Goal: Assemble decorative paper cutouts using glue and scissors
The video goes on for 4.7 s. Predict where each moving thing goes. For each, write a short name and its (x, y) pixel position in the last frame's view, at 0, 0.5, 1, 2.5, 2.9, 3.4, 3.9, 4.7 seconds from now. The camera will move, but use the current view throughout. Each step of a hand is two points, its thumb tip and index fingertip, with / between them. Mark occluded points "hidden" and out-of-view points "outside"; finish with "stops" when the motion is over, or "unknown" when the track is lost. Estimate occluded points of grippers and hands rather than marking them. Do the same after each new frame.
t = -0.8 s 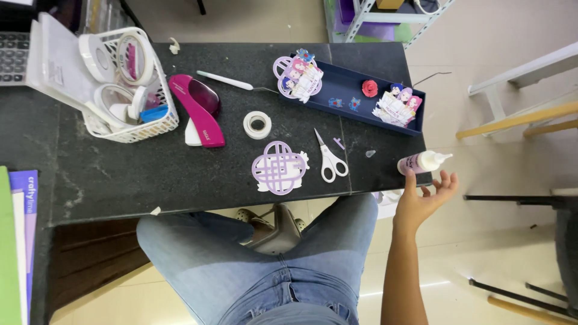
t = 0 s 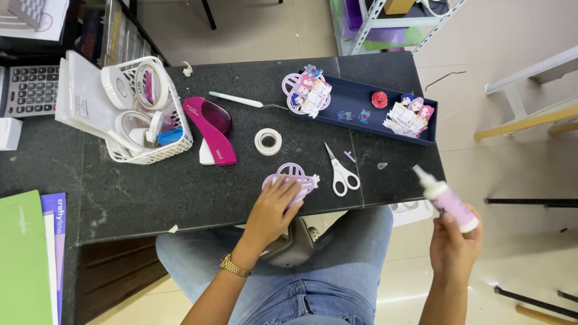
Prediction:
white glue bottle with pink label: (449, 204) (492, 216) (499, 229) (434, 290) (401, 319) (417, 290) (419, 291) (420, 306)
purple lattice paper cutout: (289, 183) (290, 185) (282, 188) (323, 257) (330, 278) stops
left hand: (301, 203)/(301, 185) (303, 215)/(298, 207) (294, 203)/(288, 208) (309, 265)/(316, 221) (316, 295)/(339, 251) (318, 295)/(335, 255) (317, 299)/(336, 256) (316, 302)/(338, 261)
right hand: (447, 215)/(461, 207) (524, 237)/(476, 199) (511, 244)/(477, 209) (445, 265)/(408, 269) outside/(435, 312) (432, 285)/(406, 278) (425, 296)/(410, 283) (443, 291)/(401, 298)

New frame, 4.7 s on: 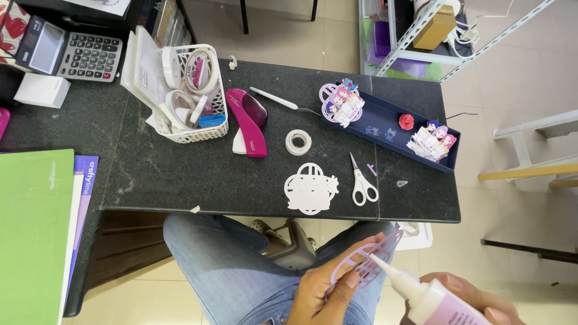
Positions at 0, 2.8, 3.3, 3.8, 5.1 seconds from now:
white glue bottle with pink label: (438, 304) (441, 315) (458, 311) (484, 304) (439, 316)
purple lattice paper cutout: (368, 257) (360, 274) (360, 272) (359, 274) (351, 273)
left hand: (358, 273)/(375, 244) (352, 285)/(363, 254) (352, 283)/(363, 253) (352, 284)/(362, 253) (343, 283)/(352, 254)
right hand: (463, 291)/(417, 297) (486, 312)/(429, 298) unknown

